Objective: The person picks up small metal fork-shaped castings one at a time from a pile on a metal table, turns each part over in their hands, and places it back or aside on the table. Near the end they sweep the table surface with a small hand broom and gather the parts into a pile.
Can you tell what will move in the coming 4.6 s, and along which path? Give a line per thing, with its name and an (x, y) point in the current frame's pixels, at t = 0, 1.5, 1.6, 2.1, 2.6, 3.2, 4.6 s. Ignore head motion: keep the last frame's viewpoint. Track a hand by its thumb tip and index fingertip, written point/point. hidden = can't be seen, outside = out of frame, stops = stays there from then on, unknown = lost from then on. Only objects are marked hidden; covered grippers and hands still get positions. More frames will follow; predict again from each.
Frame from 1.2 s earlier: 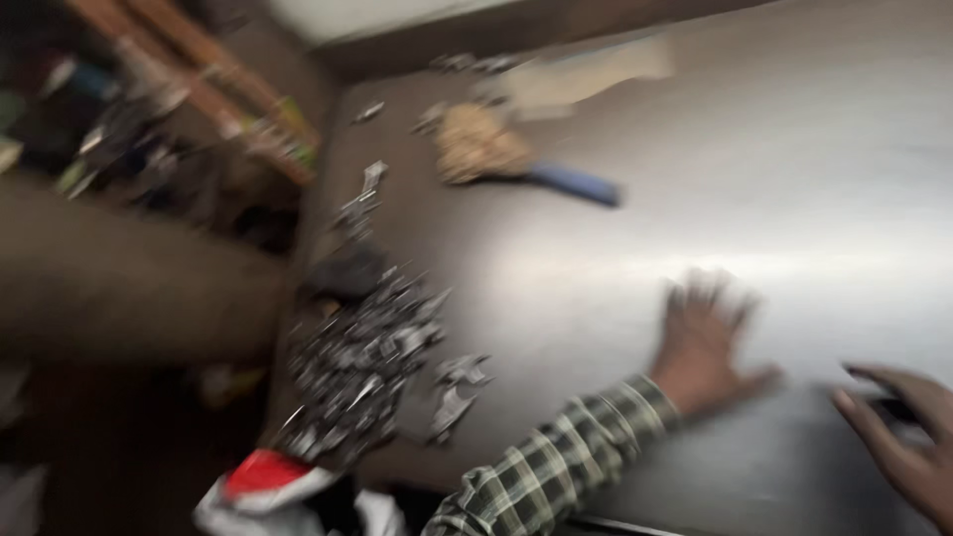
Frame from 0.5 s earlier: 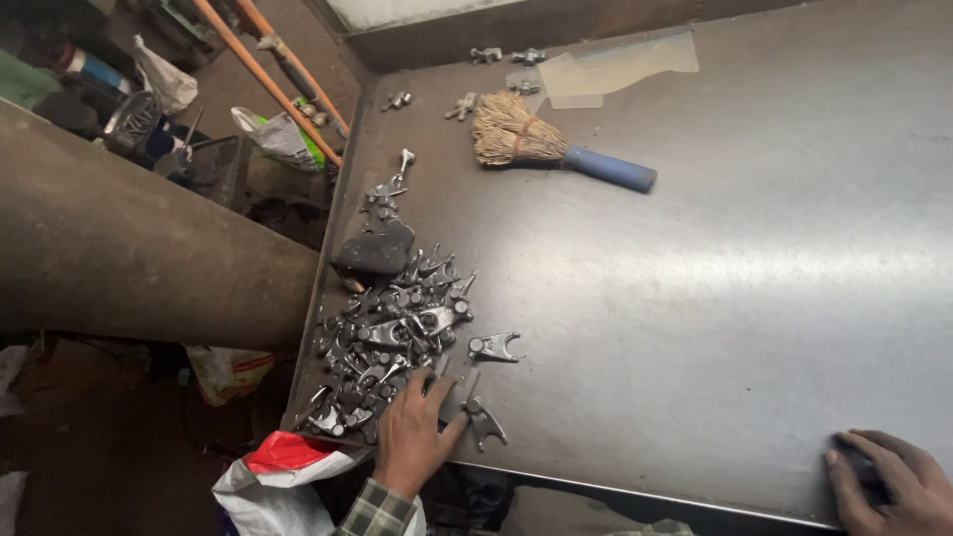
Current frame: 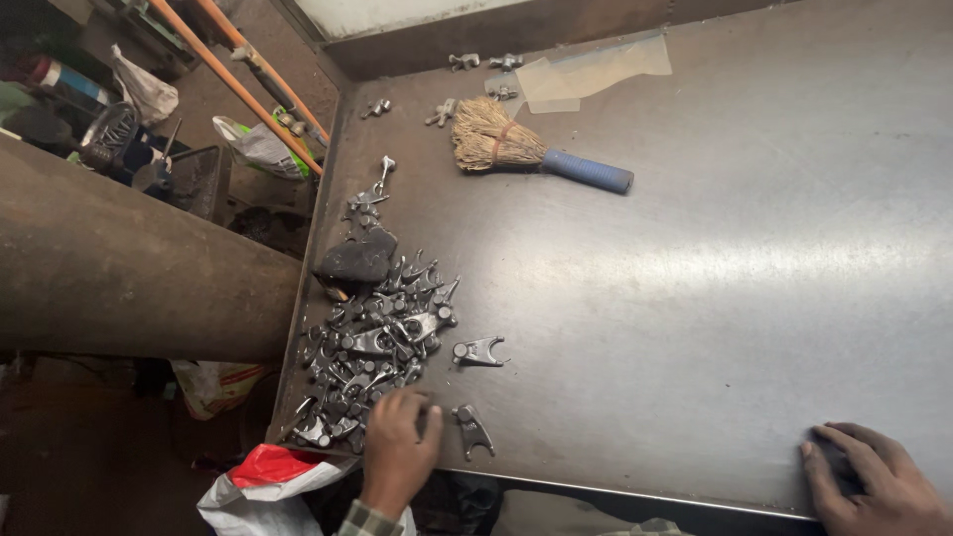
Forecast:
flat grey notched metal plate: (424, 418) (579, 395) (579, 395) (579, 395) (588, 404) (590, 399) (595, 394)
metal fork-shaped casting: (478, 353) (603, 336) (605, 344) (614, 359) (613, 353) (634, 376) (426, 401)
left hand: (431, 408)/(423, 405) (588, 340)/(611, 329) (590, 342)/(614, 334) (613, 345)/(623, 348) (610, 436)/(577, 360) (595, 426)/(584, 362) (591, 426)/(596, 387)
right hand: (810, 455)/(827, 436) (814, 447)/(827, 434) (815, 447)/(828, 435) (813, 447)/(826, 439) (702, 413)/(678, 363) (645, 388)/(632, 367) (651, 425)/(654, 394)

